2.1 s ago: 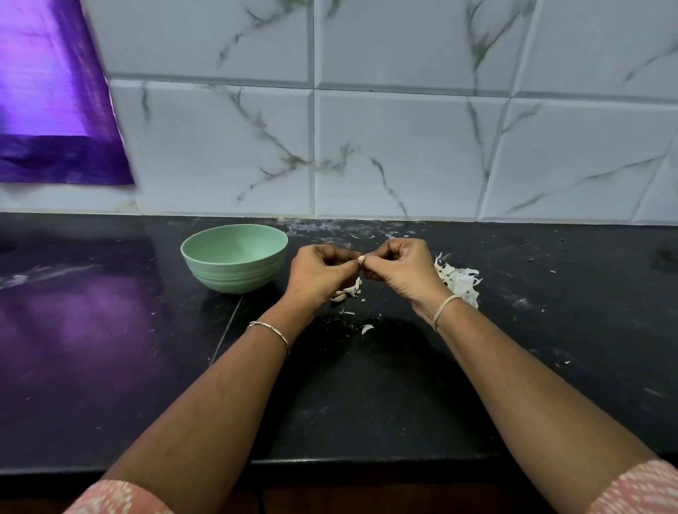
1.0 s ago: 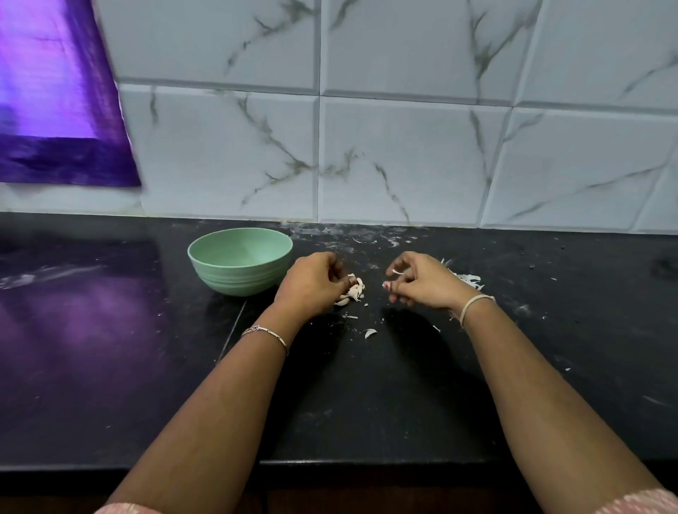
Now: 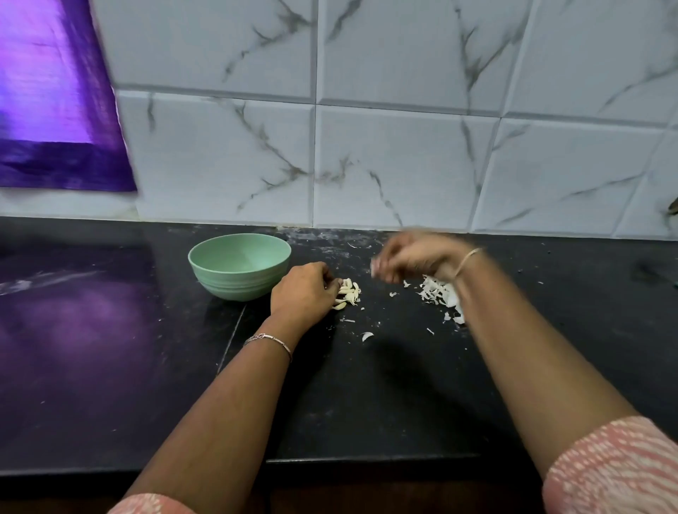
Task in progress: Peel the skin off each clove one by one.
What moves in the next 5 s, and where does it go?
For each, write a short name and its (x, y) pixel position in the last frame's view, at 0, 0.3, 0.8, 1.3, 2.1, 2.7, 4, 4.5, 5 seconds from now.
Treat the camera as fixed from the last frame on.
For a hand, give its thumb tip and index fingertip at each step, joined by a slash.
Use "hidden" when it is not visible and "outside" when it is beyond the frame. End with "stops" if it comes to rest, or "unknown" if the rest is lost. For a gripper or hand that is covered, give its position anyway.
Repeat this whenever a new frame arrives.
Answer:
left hand: (338, 276)/(330, 279) (336, 276)/(330, 279) (365, 282)/(354, 263) (361, 274)/(356, 259) (343, 259)/(356, 259) (353, 261)/(359, 261) (362, 265)/(360, 270) (364, 274)/(362, 272) (361, 266)/(354, 266)
right hand: (381, 282)/(384, 278) (374, 286)/(378, 284) (354, 259)/(359, 271) (359, 262)/(363, 265) (356, 269)/(356, 263) (358, 265)/(356, 264) (361, 271)/(361, 260) (364, 274)/(367, 270) (367, 263)/(362, 263)

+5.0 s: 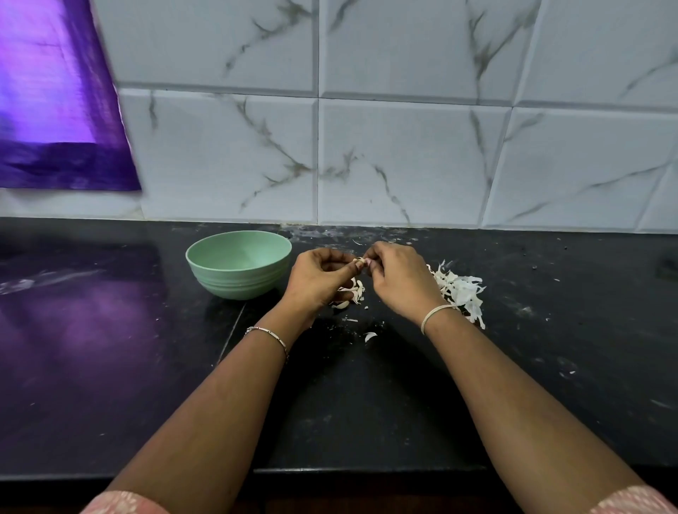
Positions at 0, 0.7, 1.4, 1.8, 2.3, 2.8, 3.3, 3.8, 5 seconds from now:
small garlic clove: (360, 262) (360, 257) (355, 261) (371, 269) (373, 269) (363, 264) (365, 264) (358, 256) (364, 257)
left hand: (363, 263)/(357, 263) (354, 260)/(358, 258) (361, 266)/(365, 259) (372, 271)/(375, 267) (374, 272)/(367, 265) (368, 273)/(361, 266) (372, 273)/(364, 265) (359, 258)/(355, 254) (362, 260)/(364, 253)
right hand: (371, 259)/(366, 259) (372, 257)/(364, 261) (380, 250)/(373, 254) (439, 272)/(428, 272) (441, 258)/(434, 257) (368, 254)/(371, 262) (368, 260)/(369, 264) (386, 260)/(386, 263) (366, 256)/(368, 259)

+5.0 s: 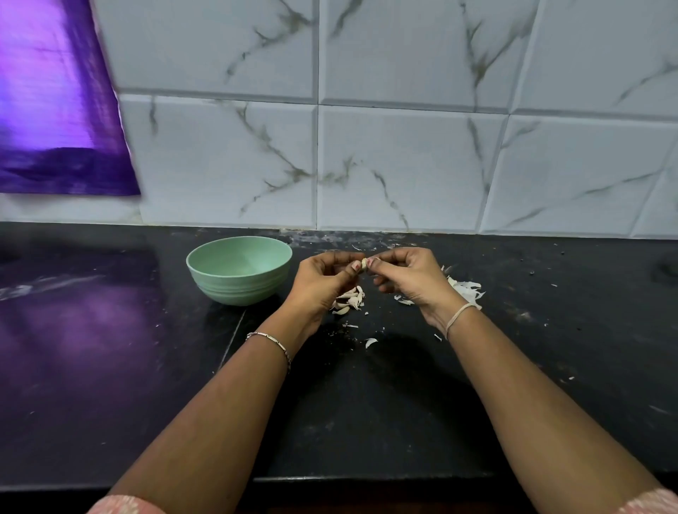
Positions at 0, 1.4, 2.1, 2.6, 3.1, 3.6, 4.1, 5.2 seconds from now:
small garlic clove: (364, 263) (370, 265) (363, 259) (359, 258) (376, 276) (370, 262) stops
left hand: (363, 266)/(364, 260) (367, 268)/(370, 261) (362, 263)/(360, 260) (362, 262)/(363, 262) (373, 278)/(379, 279) (368, 264)/(371, 263) (367, 266)/(376, 252) (364, 266)/(374, 250)
right hand: (367, 262)/(368, 265) (373, 268)/(374, 268) (367, 260)/(369, 257) (366, 260)/(368, 256) (449, 269)/(432, 270) (383, 257)/(385, 263) (373, 265)/(377, 269) (375, 255)/(372, 259)

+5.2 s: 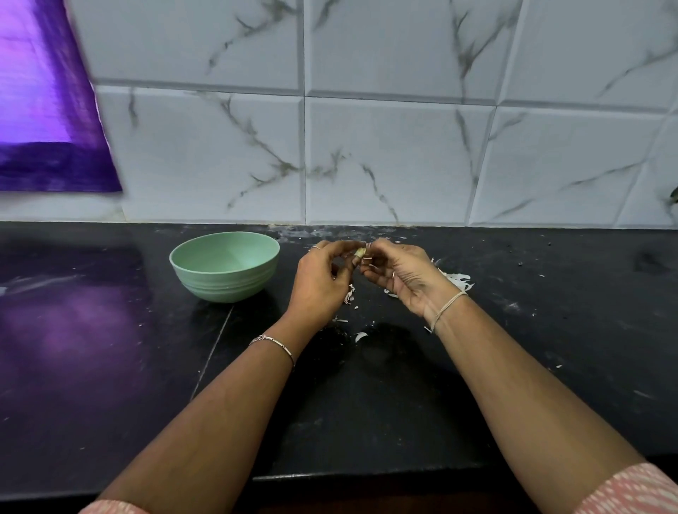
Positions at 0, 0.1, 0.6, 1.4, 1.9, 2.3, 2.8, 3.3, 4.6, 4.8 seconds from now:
small garlic clove: (360, 253) (360, 254) (360, 254) (352, 253) (357, 251) (353, 253) (354, 262) (329, 230) hidden hidden
left hand: (353, 259)/(363, 243) (355, 260)/(363, 245) (356, 260)/(362, 244) (347, 256)/(356, 244) (353, 255)/(353, 249) (355, 257)/(355, 252) (356, 271)/(360, 259) (329, 232)/(331, 226) (323, 285)/(325, 281) (330, 281)/(325, 276)
right hand: (364, 249)/(361, 253) (362, 249)/(360, 253) (364, 250)/(365, 252) (360, 252)/(359, 253) (364, 248)/(361, 249) (366, 249)/(362, 246) (433, 261)/(430, 264) (383, 244)/(386, 260) (362, 289)/(359, 289) (362, 284)/(358, 286)

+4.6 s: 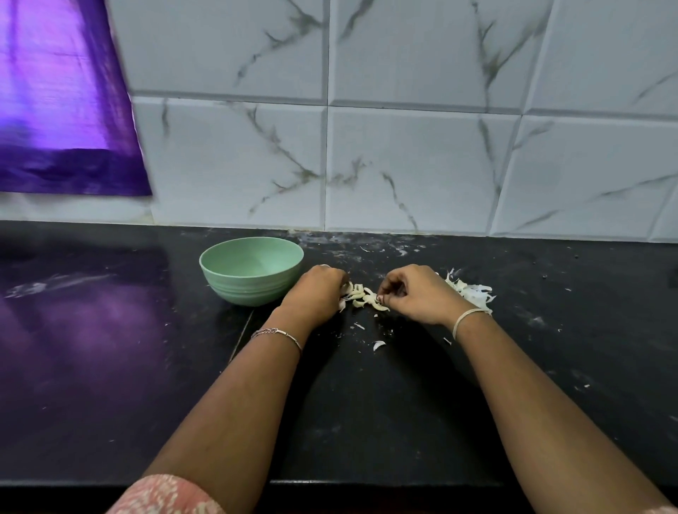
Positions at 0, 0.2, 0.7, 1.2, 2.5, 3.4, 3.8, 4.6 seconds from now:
plump garlic clove: (347, 288) (349, 289) (371, 265) (370, 265) (365, 268) (366, 280) (374, 269) (367, 274)
left hand: (341, 292)/(343, 287) (348, 288)/(343, 282) (366, 266)/(371, 265) (366, 264)/(366, 265) (361, 260)/(364, 266) (365, 271)/(369, 272) (373, 266)/(372, 268) (372, 273)/(367, 271)
right hand: (380, 297)/(377, 297) (380, 292)/(376, 293) (367, 272)/(367, 269) (369, 263)/(369, 267) (366, 268)/(368, 268) (364, 282)/(370, 281) (365, 276)/(371, 275) (378, 275)/(384, 276)

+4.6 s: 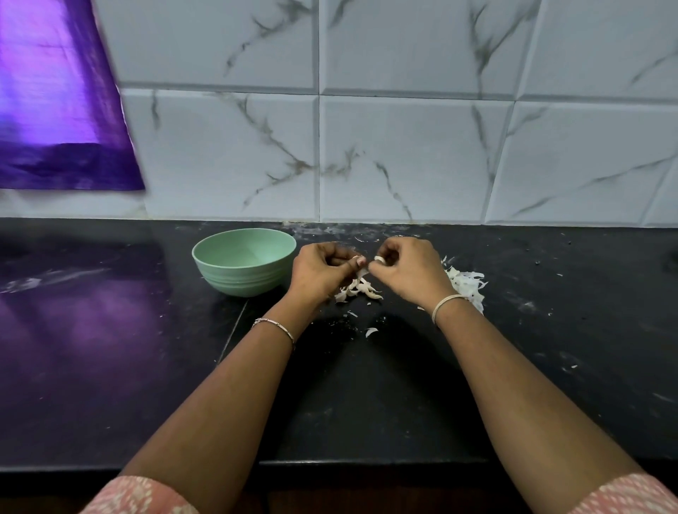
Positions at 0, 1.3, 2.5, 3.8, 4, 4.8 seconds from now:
plump garlic clove: (358, 262) (368, 261) (366, 255) (372, 265) (374, 278) (369, 265)
garlic clove with long tip: (379, 260) (377, 300) stops
left hand: (364, 262)/(359, 260) (364, 269)/(364, 255) (360, 255)/(363, 251) (368, 269)/(368, 265) (375, 280)/(372, 268) (373, 269)/(366, 262)
right hand: (370, 263)/(376, 264) (367, 267)/(370, 254) (367, 262)/(367, 252) (371, 258)/(371, 262) (378, 268)/(383, 269) (369, 266)/(367, 266)

